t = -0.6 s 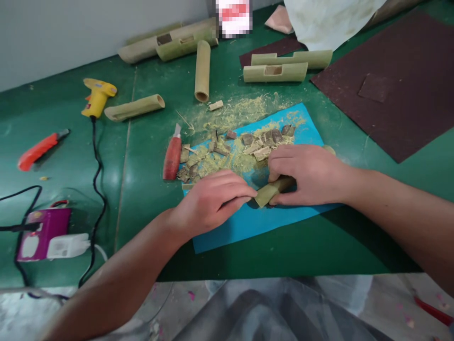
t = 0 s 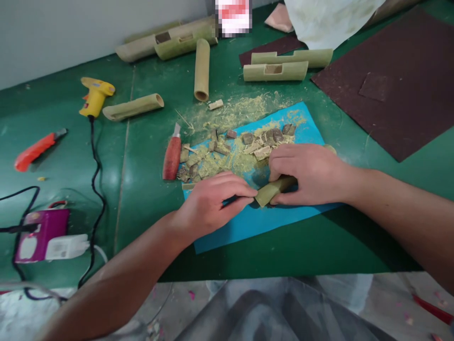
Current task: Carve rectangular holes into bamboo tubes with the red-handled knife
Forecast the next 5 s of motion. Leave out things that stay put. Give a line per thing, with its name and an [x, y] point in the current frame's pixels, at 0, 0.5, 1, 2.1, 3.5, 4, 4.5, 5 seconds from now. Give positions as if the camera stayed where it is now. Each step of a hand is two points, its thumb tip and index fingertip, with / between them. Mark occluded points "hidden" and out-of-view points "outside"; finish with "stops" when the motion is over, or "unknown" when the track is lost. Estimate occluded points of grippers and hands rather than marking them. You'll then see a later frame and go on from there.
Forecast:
left hand: [251, 196]/[257, 198] [251, 199]/[260, 200] [255, 204]/[261, 202] [255, 202]/[258, 207] [257, 203]/[253, 208] [260, 204]/[255, 208] [259, 203]/[259, 202] [250, 203]/[257, 199]
right hand: [269, 196]/[278, 186] [269, 197]/[278, 186] [269, 198]/[278, 185] [270, 198]/[278, 185] [268, 198]/[278, 185] [269, 196]/[279, 184] [268, 196]/[272, 184] [267, 194]/[269, 190]

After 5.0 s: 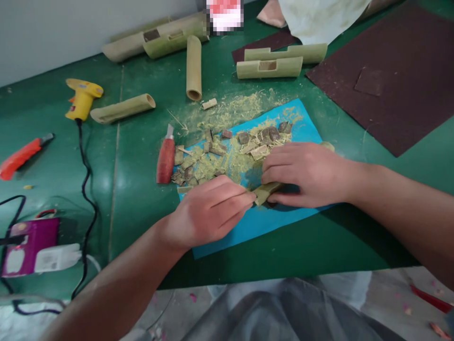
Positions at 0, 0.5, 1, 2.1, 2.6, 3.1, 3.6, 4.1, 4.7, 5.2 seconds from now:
left hand: [249, 204]/[256, 199] [251, 203]/[259, 201] [249, 203]/[254, 203] [254, 208]/[252, 211] [252, 207]/[255, 207] [253, 206]/[253, 206] [258, 201]/[251, 206] [242, 191]/[250, 188] [251, 194]/[256, 191] [253, 194]/[257, 194]
right hand: [266, 194]/[268, 190] [267, 195]/[271, 188] [267, 193]/[272, 187] [267, 193]/[272, 186] [267, 193]/[273, 187] [266, 194]/[274, 187] [266, 193]/[272, 186] [266, 186]/[268, 182] [268, 185]/[266, 184] [266, 189]/[270, 186]

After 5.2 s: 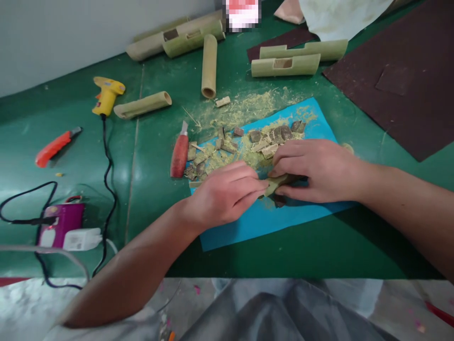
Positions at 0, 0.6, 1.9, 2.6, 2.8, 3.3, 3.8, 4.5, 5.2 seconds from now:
bamboo tube with rectangular cutouts: [294, 176] [296, 175] [298, 168] [285, 167] [284, 167] [281, 168] [280, 177] [276, 179] [275, 177]
small dark piece of sandpaper: hidden hidden hidden [234, 174] [234, 168] [238, 167] [238, 164] hidden hidden
left hand: [261, 193]/[265, 193] [260, 193]/[256, 201] [264, 185]/[262, 190] [249, 159]/[254, 158] [249, 156]/[252, 155] [251, 155]/[255, 154] [248, 153]/[252, 152] [263, 170]/[262, 176] [262, 170]/[260, 177]
right hand: [275, 189]/[278, 185] [274, 188]/[276, 185] [290, 179]/[288, 171] [284, 169]/[290, 169] [282, 167]/[288, 169] [276, 170]/[282, 170] [284, 189]/[301, 188] [283, 188]/[293, 190] [282, 188]/[294, 191]

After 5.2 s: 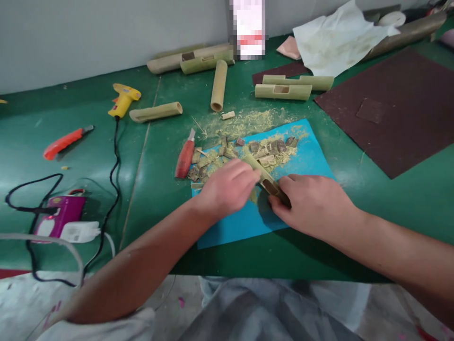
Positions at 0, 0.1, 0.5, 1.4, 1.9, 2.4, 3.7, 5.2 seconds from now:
left hand: [259, 176]/[256, 183] [257, 174]/[254, 181] [254, 170]/[252, 176] [258, 173]/[254, 182] [262, 181]/[258, 192] [259, 178]/[258, 185] [253, 169]/[255, 170] [249, 162]/[252, 163]

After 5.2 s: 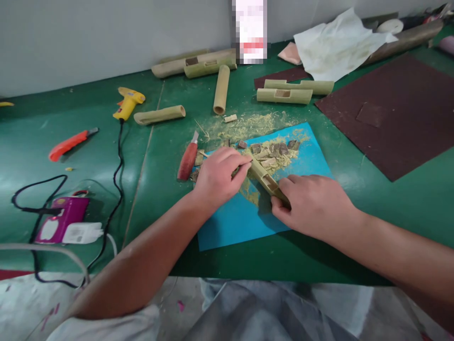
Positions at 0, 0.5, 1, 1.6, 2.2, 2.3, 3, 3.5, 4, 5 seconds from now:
bamboo tube with rectangular cutouts: [270, 184] [270, 182] [270, 183] [270, 182] [271, 183] [270, 182] [270, 181] [273, 164] [331, 92] [311, 112]
small dark piece of sandpaper: [237, 170] [236, 170] [235, 170] hidden hidden hidden [235, 169] [225, 150] [232, 151] [235, 151]
left hand: [251, 165]/[254, 165] [255, 169]/[255, 174] [245, 160]/[249, 159] [256, 171]/[256, 176] [264, 180]/[265, 180] [265, 182]/[266, 181] [246, 159]/[249, 160] [224, 152]/[230, 150] [231, 153]/[237, 151] [234, 152]/[240, 153]
right hand: [279, 194]/[289, 199] [279, 193]/[288, 198] [279, 193]/[289, 199] [279, 194]/[289, 200] [278, 194]/[289, 195] [277, 195]/[288, 195] [276, 194]/[286, 192] [277, 176]/[288, 179] [315, 127]/[312, 122] [304, 147]/[306, 141]

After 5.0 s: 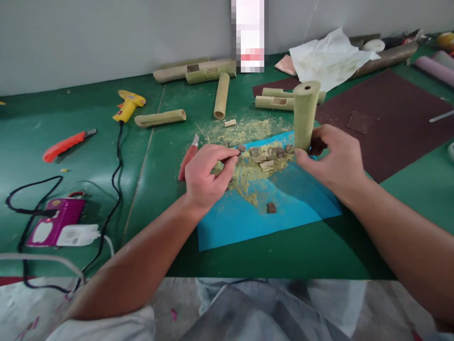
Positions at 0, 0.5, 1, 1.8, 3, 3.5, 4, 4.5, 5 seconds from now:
bamboo tube with rectangular cutouts: [305, 118] [305, 118] [305, 119] [303, 120] [273, 162] [269, 167] [270, 168] [275, 173] [267, 170]
small dark piece of sandpaper: [235, 153] [235, 154] [235, 154] [235, 154] [229, 146] [227, 150] [231, 152] [235, 157] [231, 154]
left hand: [234, 155]/[239, 155] [234, 156]/[240, 156] [234, 156]/[240, 156] [234, 156]/[240, 156] [224, 150]/[229, 148] [226, 151]/[231, 150] [230, 153]/[234, 153] [233, 157]/[239, 157] [229, 154]/[233, 153]
right hand: [299, 150]/[301, 145] [297, 151]/[302, 146] [297, 151]/[302, 145] [296, 151]/[304, 147] [287, 171]/[285, 168] [283, 174]/[282, 169] [287, 169]/[283, 163] [290, 167]/[284, 162] [282, 172]/[277, 165]

